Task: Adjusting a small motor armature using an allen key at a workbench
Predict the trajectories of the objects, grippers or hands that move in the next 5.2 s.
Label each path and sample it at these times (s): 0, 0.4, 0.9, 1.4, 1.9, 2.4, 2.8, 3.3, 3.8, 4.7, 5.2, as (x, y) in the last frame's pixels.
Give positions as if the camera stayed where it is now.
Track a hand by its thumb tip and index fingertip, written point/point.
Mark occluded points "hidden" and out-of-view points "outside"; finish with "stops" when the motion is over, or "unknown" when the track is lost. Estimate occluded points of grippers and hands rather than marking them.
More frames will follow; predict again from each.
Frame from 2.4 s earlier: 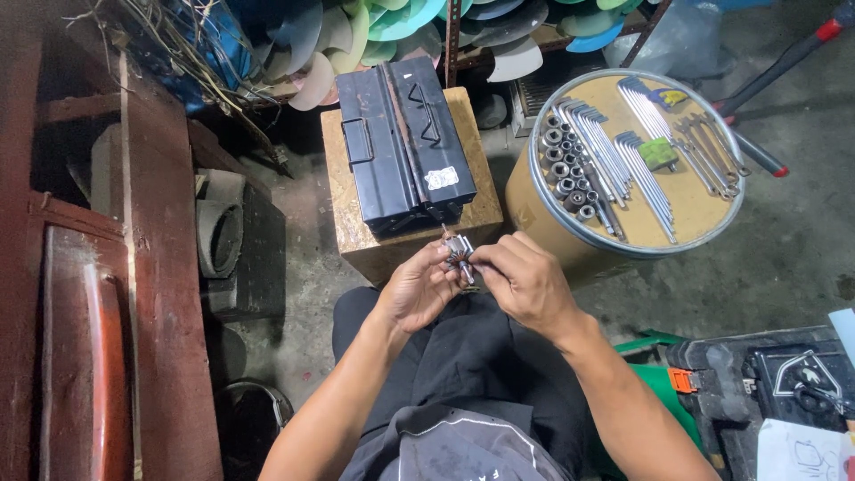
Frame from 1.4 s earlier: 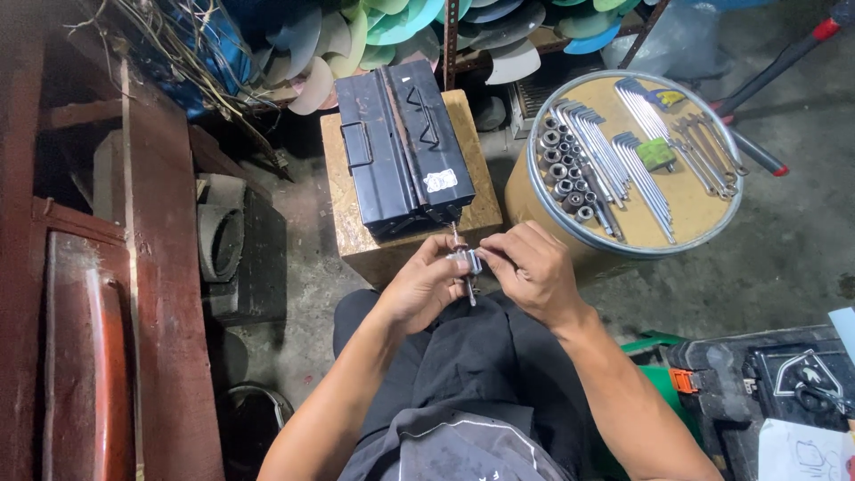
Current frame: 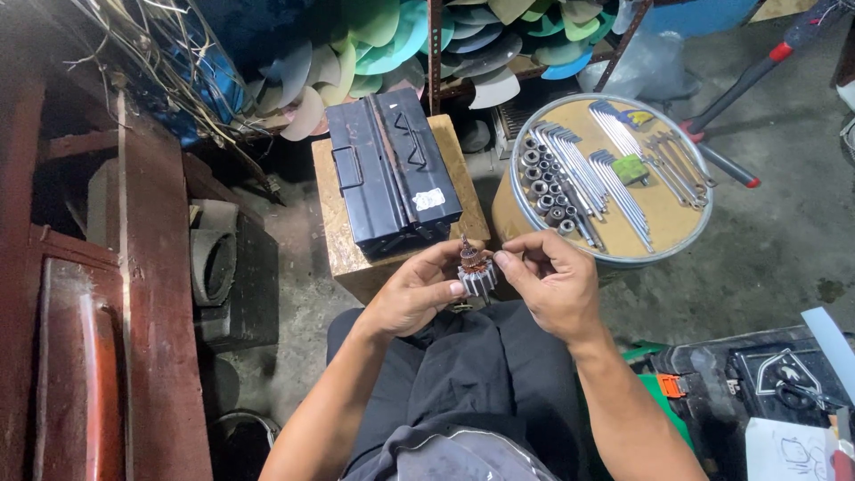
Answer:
small metal motor armature with copper windings: (477, 274) (471, 276) (460, 272) (455, 257) (461, 255) (457, 260) (460, 266) (465, 271) (463, 268) (466, 270) (469, 277)
left hand: (470, 291)/(478, 242) (457, 288)/(473, 243) (445, 282)/(465, 238) (440, 268)/(458, 231) (445, 260)/(457, 240) (458, 258)/(446, 247) (466, 264)/(455, 248) (470, 272)/(459, 249) (465, 268)/(457, 250) (470, 269)/(460, 251) (476, 282)/(467, 256)
right hand: (500, 253)/(503, 248) (496, 260)/(496, 256) (489, 264)/(488, 261) (480, 279)/(476, 271) (486, 274)/(477, 267) (477, 258)/(479, 259) (480, 252)/(483, 253) (486, 249)/(490, 248) stops

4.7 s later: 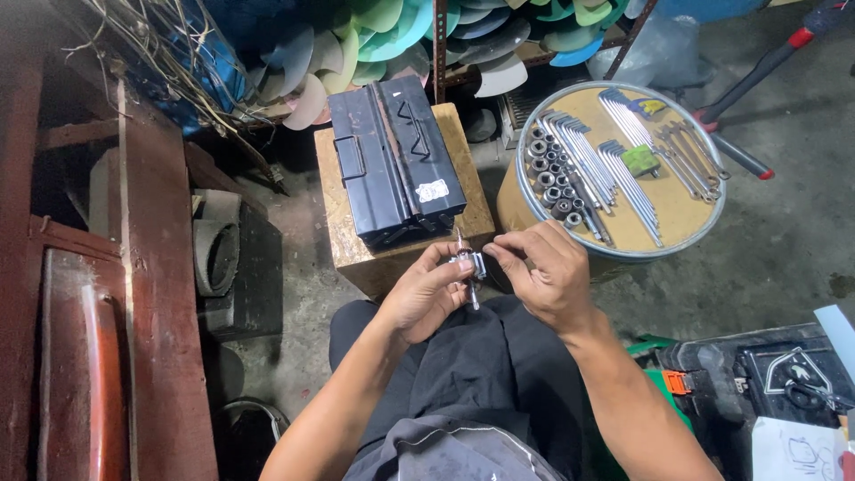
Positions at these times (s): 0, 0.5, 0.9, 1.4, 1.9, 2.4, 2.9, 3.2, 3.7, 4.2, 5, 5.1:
left hand: (473, 265)/(463, 246) (479, 278)/(470, 252) (478, 285)/(475, 244) (470, 288)/(479, 242) (460, 284)/(474, 242) (450, 279)/(465, 235) (449, 268)/(465, 227) (448, 264)/(464, 229) (450, 252)/(451, 241) (461, 254)/(450, 245) (479, 280)/(464, 248) (480, 281)/(469, 245)
right hand: (491, 241)/(496, 241) (489, 241)/(494, 243) (493, 243)/(500, 246) (501, 248)/(510, 245) (502, 253)/(510, 250) (498, 262)/(502, 260) (493, 275)/(487, 269) (489, 274)/(483, 267) (483, 267)/(478, 263) (479, 252)/(477, 254) (485, 247)/(486, 248) (487, 246)/(489, 246)

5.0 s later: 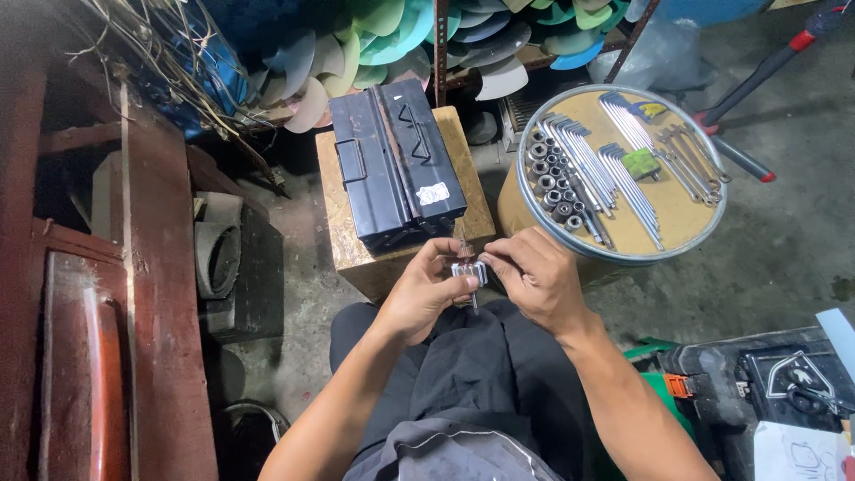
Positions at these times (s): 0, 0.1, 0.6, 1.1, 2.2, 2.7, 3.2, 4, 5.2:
small metal motor armature with copper windings: (469, 273) (470, 272) (477, 272) (468, 276) (465, 250) (460, 250) (458, 260) (464, 268) (469, 276)
left hand: (480, 283)/(464, 251) (480, 284)/(469, 248) (475, 288)/(477, 241) (453, 287)/(470, 242) (450, 264)/(467, 225) (447, 253)/(454, 238) (460, 256)/(451, 245) (471, 269)/(460, 251) (455, 286)/(472, 246)
right hand: (485, 250)/(487, 251) (487, 249)/(489, 249) (499, 248)/(509, 245) (496, 256)/(502, 256) (494, 276)/(489, 269) (483, 273)/(475, 269) (481, 263)/(479, 262) (485, 249)/(486, 250) (497, 254)/(498, 250)

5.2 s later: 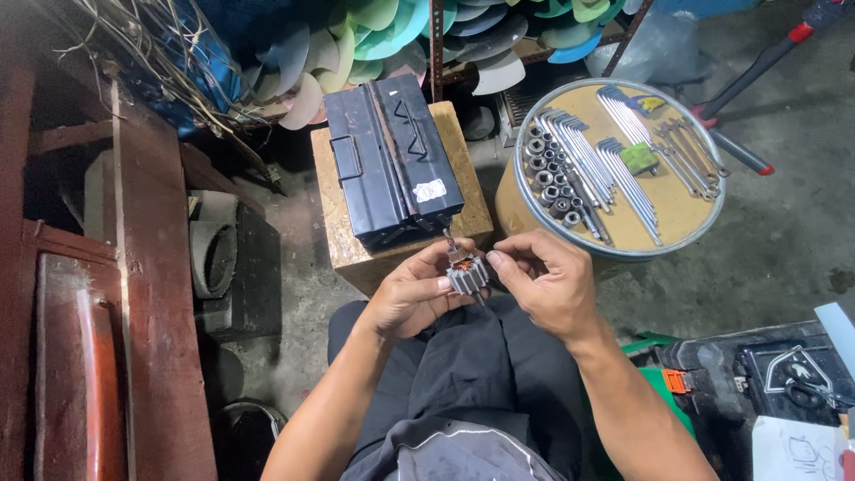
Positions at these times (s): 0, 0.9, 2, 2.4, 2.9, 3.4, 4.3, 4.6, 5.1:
small metal motor armature with copper windings: (466, 274) (459, 270) (458, 250) (454, 255) (459, 262) (466, 270) (465, 277) (460, 275) (456, 267)
left hand: (452, 285)/(470, 244) (443, 280)/(464, 235) (442, 255)/(453, 237) (449, 251)/(444, 247) (460, 258)/(450, 249) (476, 280)/(462, 246) (451, 288)/(467, 244) (446, 285)/(464, 243) (441, 281)/(459, 235)
right hand: (495, 252)/(496, 248) (489, 258)/(492, 257) (484, 269)/(476, 264) (477, 261)/(477, 261) (476, 250)/(478, 251) (483, 251)/(486, 249) (495, 255)/(497, 255) (489, 260)/(494, 257) (484, 267)/(487, 264)

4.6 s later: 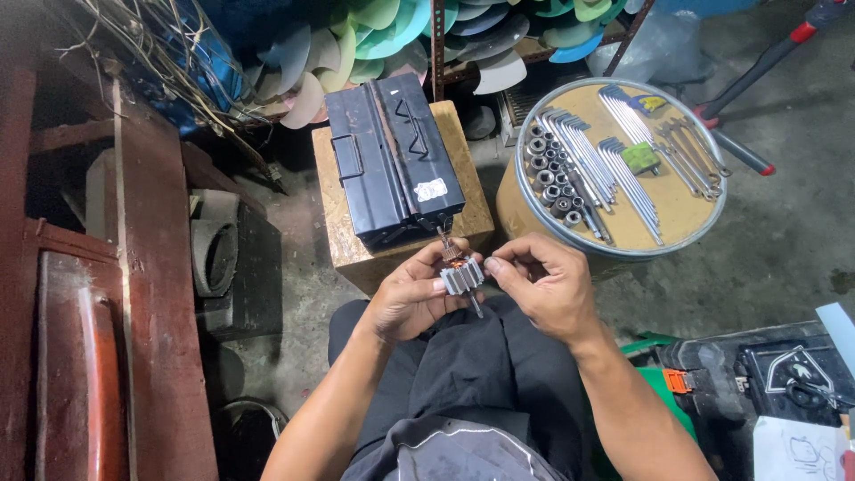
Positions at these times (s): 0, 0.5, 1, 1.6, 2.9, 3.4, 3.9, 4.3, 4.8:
small metal motor armature with copper windings: (461, 274) (457, 266) (458, 254) (454, 252) (463, 273) (468, 273) (462, 274) stops
left hand: (447, 284)/(465, 242) (442, 280)/(461, 235) (444, 268)/(461, 229) (444, 253)/(446, 240) (472, 284)/(462, 250) (460, 286)/(467, 245) (449, 287)/(464, 245) (445, 286)/(461, 244) (442, 284)/(458, 241)
right hand: (491, 259)/(495, 256) (486, 266)/(488, 263) (485, 275)/(480, 270) (480, 267)/(476, 267) (478, 249)/(484, 248) (490, 248)/(498, 249) (489, 257)/(496, 256) stops

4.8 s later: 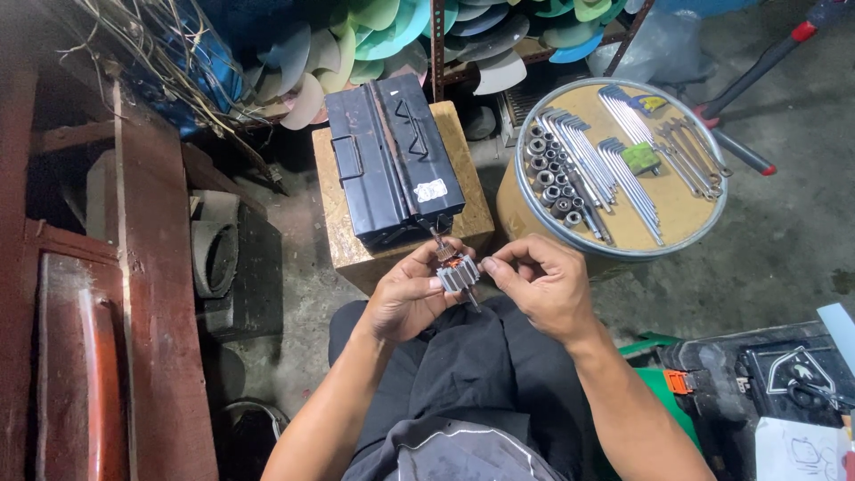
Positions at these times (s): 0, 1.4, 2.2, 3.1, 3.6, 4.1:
small metal motor armature with copper windings: (458, 273) (451, 254) (463, 268) (467, 273) (463, 274) (461, 271)
left hand: (442, 284)/(459, 241) (451, 252)/(444, 241) (472, 275)/(460, 246) (450, 284)/(462, 243) stops
right hand: (487, 260)/(494, 262) (472, 267)/(471, 267) (480, 247)/(480, 247) (488, 254)/(494, 252) stops

